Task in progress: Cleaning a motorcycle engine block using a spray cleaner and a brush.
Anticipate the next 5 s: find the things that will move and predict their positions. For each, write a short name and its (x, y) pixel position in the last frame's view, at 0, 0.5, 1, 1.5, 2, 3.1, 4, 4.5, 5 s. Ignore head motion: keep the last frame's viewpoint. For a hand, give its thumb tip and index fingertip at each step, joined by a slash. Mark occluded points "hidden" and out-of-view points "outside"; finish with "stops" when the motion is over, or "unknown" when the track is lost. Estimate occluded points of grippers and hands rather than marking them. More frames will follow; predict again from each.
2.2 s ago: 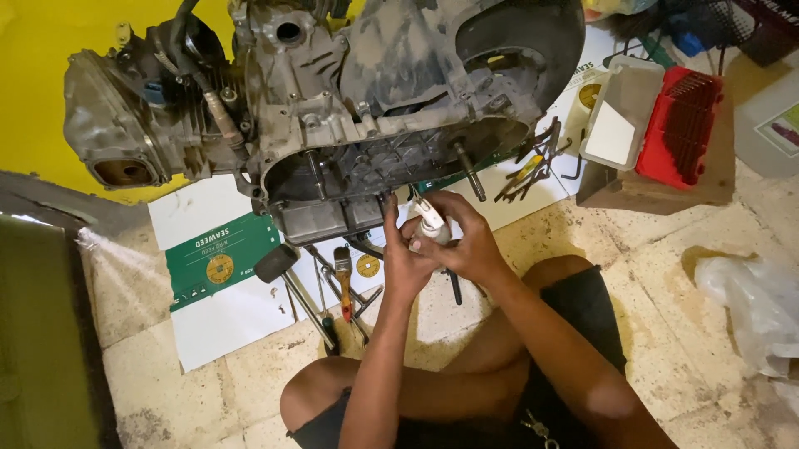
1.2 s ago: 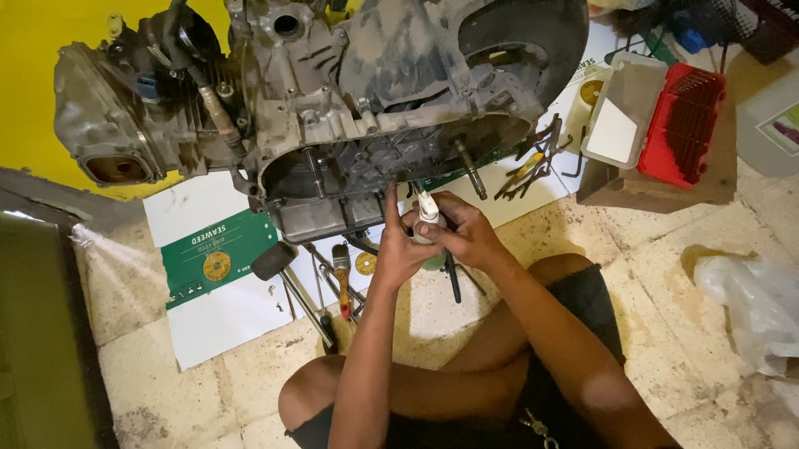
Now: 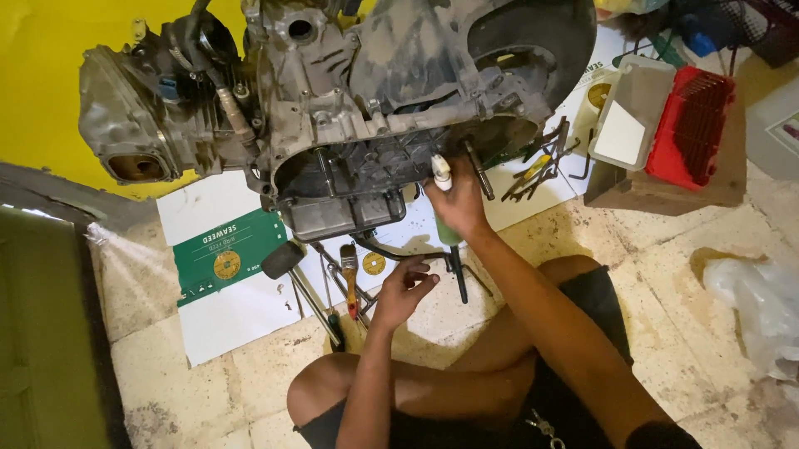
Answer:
spray bottle with white trigger and green liquid: (446, 203) (447, 200) (448, 196) (433, 202) (418, 203) (410, 217) (410, 223) (403, 255) (413, 272)
black detailing brush with red collar: (457, 264) (457, 264) (457, 264) (457, 264) (457, 264) (457, 264) (457, 264) (454, 249) (492, 223)
left hand: (438, 280)/(424, 260) (437, 281)/(424, 262) (440, 281)/(428, 265) (444, 256)/(410, 232) (445, 236)/(417, 222) (430, 262)/(424, 236) (430, 252)/(419, 226) (423, 270)/(407, 249) (435, 288)/(418, 263)
right hand: (427, 183)/(439, 166) (433, 180)/(443, 165) (429, 175)/(444, 156) (416, 183)/(427, 160) (396, 191)/(419, 174) (380, 219)/(393, 192) (382, 220)/(392, 190) (464, 245)/(449, 232) (476, 225)/(478, 213)

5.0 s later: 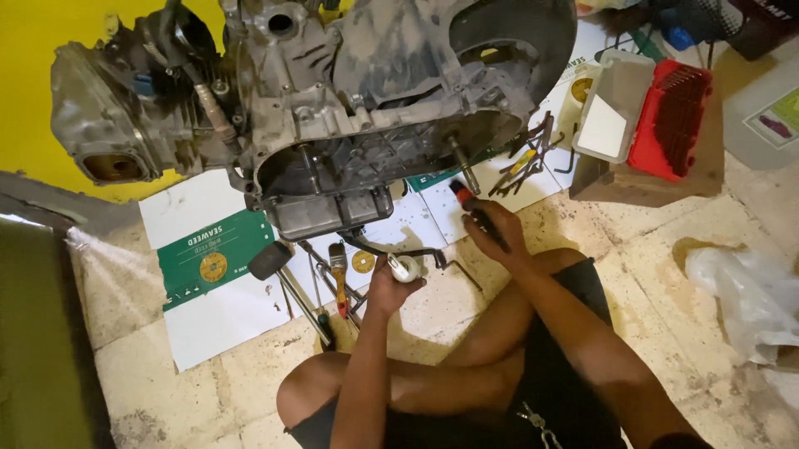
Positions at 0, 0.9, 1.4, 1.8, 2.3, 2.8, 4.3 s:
black detailing brush with red collar: (479, 217) (437, 195) (413, 200) (415, 192) (394, 191) (349, 205) (345, 207)
right hand: (464, 220)/(466, 208) (418, 187)/(423, 179) (400, 193)/(402, 185) (403, 184)/(407, 176) (385, 185)/(389, 174) (354, 208)/(359, 193) (340, 205)/(339, 189)

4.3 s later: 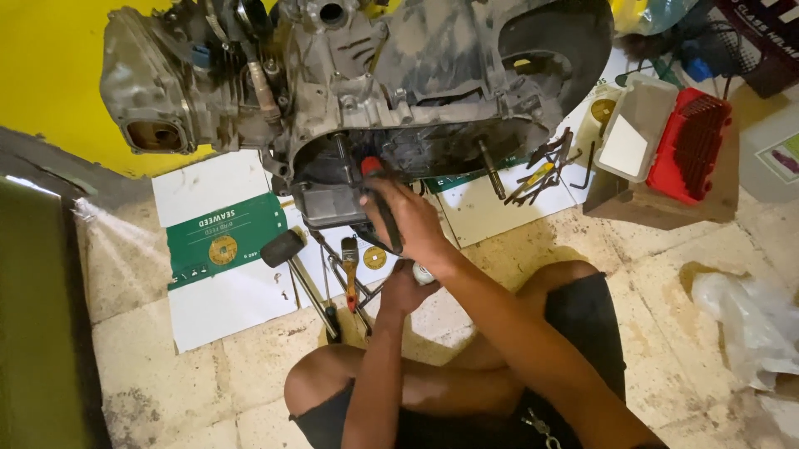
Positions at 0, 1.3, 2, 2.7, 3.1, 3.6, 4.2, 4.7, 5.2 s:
spray bottle with white trigger and green liquid: (423, 273) (426, 272) (425, 271) (428, 271) (426, 272) (428, 270) (428, 268) (427, 266) (408, 266)
black detailing brush with red collar: (382, 203) (392, 174) (414, 187) (420, 203) (416, 214) (404, 210) (401, 205) (405, 194) (430, 185)
left hand: (440, 286)/(419, 260) (442, 283)/(418, 261) (443, 285)/(419, 261) (444, 284)/(419, 262) (443, 287)/(421, 263) (444, 287)/(422, 260) (443, 285)/(421, 258) (449, 281)/(420, 235) (429, 279)/(399, 232)
right hand: (367, 203)/(367, 187) (377, 174)/(369, 169) (402, 188)/(392, 186) (409, 203)/(399, 194) (408, 214)/(396, 205) (390, 209)/(378, 204) (388, 208)/(378, 208) (388, 198)/(380, 197) (417, 190)/(408, 187)

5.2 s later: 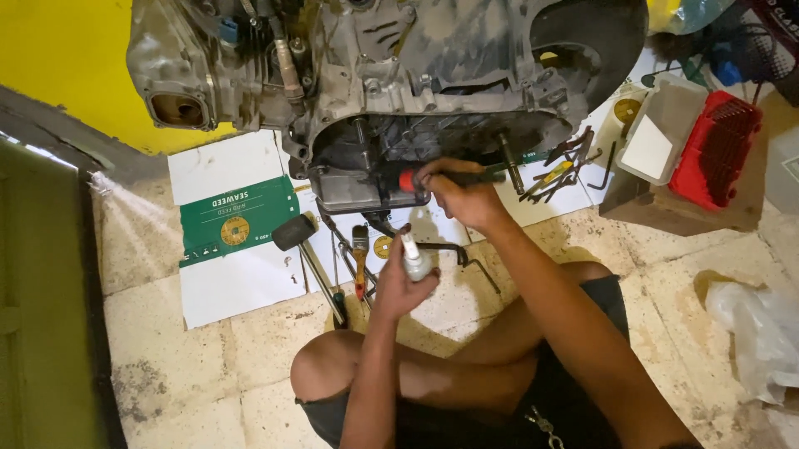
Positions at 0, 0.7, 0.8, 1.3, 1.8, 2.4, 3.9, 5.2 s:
spray bottle with white trigger and green liquid: (416, 261) (372, 248) (370, 246) (365, 247) (369, 249) stops
black detailing brush with red collar: (443, 180) (426, 209) (433, 210) (433, 213) (430, 214) (429, 214) (429, 204) (430, 198)
left hand: (436, 275)/(408, 226) (392, 243)/(366, 216) (388, 239)/(367, 224) (385, 242)/(357, 214) (391, 238)/(365, 221) (396, 245)/(359, 222) (401, 247)/(363, 213) (410, 239)/(377, 228)
right hand: (429, 184)/(420, 181) (412, 209)/(402, 204) (416, 209)/(408, 208) (416, 217)/(408, 215) (415, 219)/(405, 212) (415, 217)/(403, 213) (412, 209)/(404, 206) (410, 206)/(402, 201)

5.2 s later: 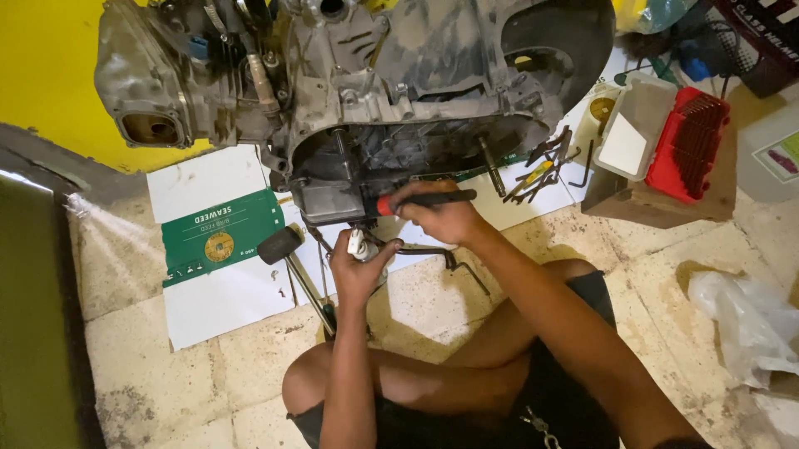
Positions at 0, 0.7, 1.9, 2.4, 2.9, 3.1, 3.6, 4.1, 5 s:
spray bottle with white trigger and green liquid: (365, 252) (346, 249) (356, 245) (404, 254) (405, 263) (401, 264) (401, 270) stops
black detailing brush with red collar: (418, 201) (478, 242) (467, 222) (467, 222) (467, 222) (467, 222) (467, 222) (468, 219) (473, 214)
left hand: (401, 242)/(368, 232) (385, 242)/(354, 232) (390, 240)/(356, 229) (415, 245)/(392, 231) (411, 258)/(403, 237) (411, 261)/(404, 241) (419, 264)/(413, 256) (420, 273)/(412, 251) (414, 289)/(393, 257)
right hand: (399, 209)/(391, 205) (479, 250)/(466, 237) (511, 229)/(511, 218) (414, 281)/(415, 252) (409, 283)/(413, 262) (446, 264)/(447, 255) (482, 242)/(490, 232) (476, 254)/(485, 252) (484, 244)/(488, 242)

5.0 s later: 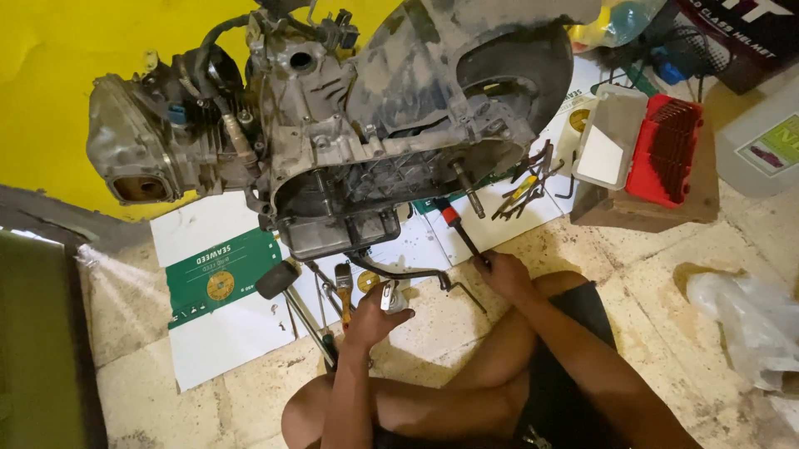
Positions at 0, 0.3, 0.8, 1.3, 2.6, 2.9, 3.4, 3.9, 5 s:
red drill bit case with clear lid: (638, 145) (638, 145) (638, 145) (638, 145) (639, 167) (631, 168) (631, 174) (627, 170) (622, 164)
left hand: (410, 315)/(388, 285) (396, 323)/(383, 278) (327, 294)/(307, 295) (333, 301)/(314, 304) (337, 298)/(319, 301) (334, 306)/(315, 301) (332, 304)/(316, 303) (331, 308)/(313, 307) (401, 323)/(381, 277)
right hand: (476, 263)/(481, 260) (481, 262)/(489, 258) (482, 263)/(486, 254) (586, 200)/(589, 191) (678, 153)/(665, 130) (666, 155)/(647, 140) (681, 160)/(657, 148) (684, 148)/(677, 137) (697, 183)/(673, 187)

